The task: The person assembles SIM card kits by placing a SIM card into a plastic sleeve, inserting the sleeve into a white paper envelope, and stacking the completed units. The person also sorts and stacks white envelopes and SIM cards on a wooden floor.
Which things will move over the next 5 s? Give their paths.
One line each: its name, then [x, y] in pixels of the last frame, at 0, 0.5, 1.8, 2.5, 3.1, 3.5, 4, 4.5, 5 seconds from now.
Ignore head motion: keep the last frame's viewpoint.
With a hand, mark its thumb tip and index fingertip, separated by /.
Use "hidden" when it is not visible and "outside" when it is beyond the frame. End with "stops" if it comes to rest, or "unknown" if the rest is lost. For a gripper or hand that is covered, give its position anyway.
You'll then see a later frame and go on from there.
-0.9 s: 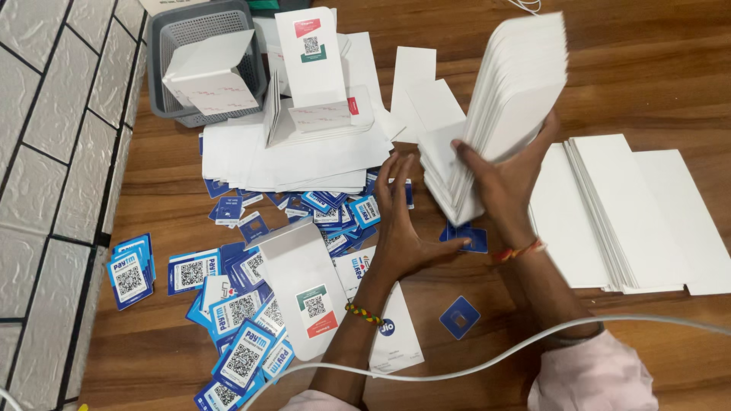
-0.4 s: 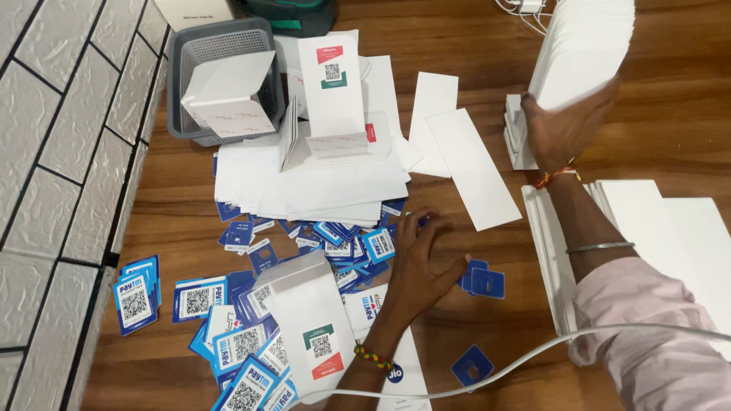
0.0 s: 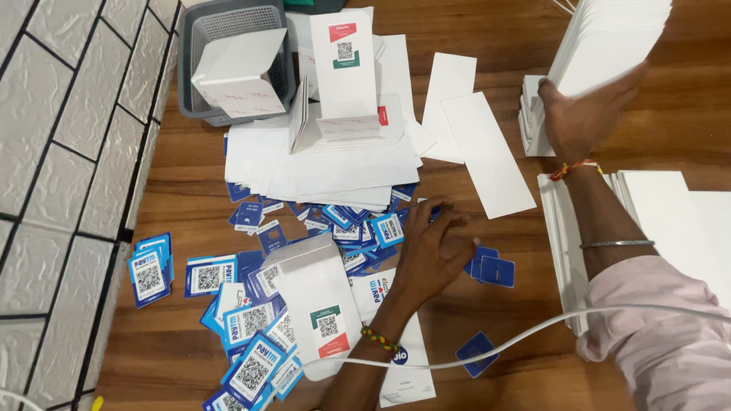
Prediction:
tall stack of white folded stands: [594, 63] [594, 81] stops
white QR code stand: [346, 74] [346, 74] [360, 67] [368, 59] [370, 107] [365, 119] [365, 125] stops
left hand: [474, 248]/[462, 223] [450, 226]/[438, 205] [315, 112]/[318, 97] [337, 91]/[355, 50] [327, 126]/[316, 120] [308, 116]/[320, 97] [321, 126]/[317, 84] [305, 114]/[304, 75] [273, 91]/[186, 60]
right hand: [546, 95]/[650, 70] [446, 201]/[472, 167] [440, 213]/[443, 207] stops

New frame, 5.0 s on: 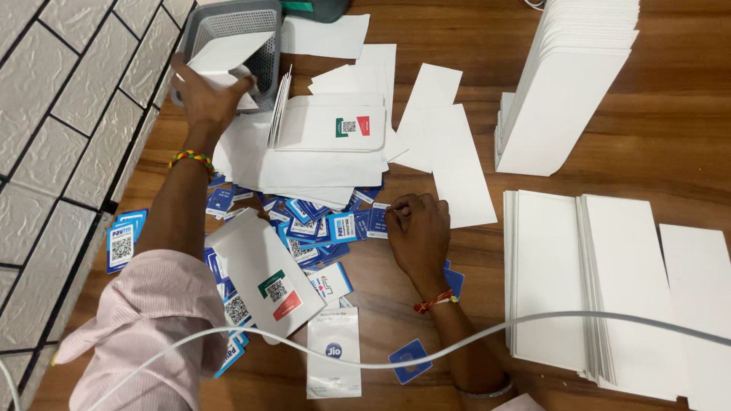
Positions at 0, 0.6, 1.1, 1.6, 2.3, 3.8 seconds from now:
white QR code stand: [331, 123] [331, 123] [331, 123] [331, 123] [332, 135] [426, 209]
small stack of white QR code stands: [329, 148] [329, 148] [329, 148] [329, 148] [324, 157] [432, 231]
white folded stands with red-printed tape: [225, 69] [217, 66] [202, 59] [221, 53] [216, 72] [216, 72]
left hand: [253, 85]/[176, 52] [236, 72]/[169, 53] [224, 48]/[165, 37] [248, 76]/[189, 56] [283, 130]/[271, 128] [403, 233]/[431, 223]
right hand: [389, 212]/[395, 209] [391, 212]/[395, 207] [390, 212]/[393, 207] [390, 207]/[394, 202] [389, 210]/[419, 174] [490, 197]/[464, 186]

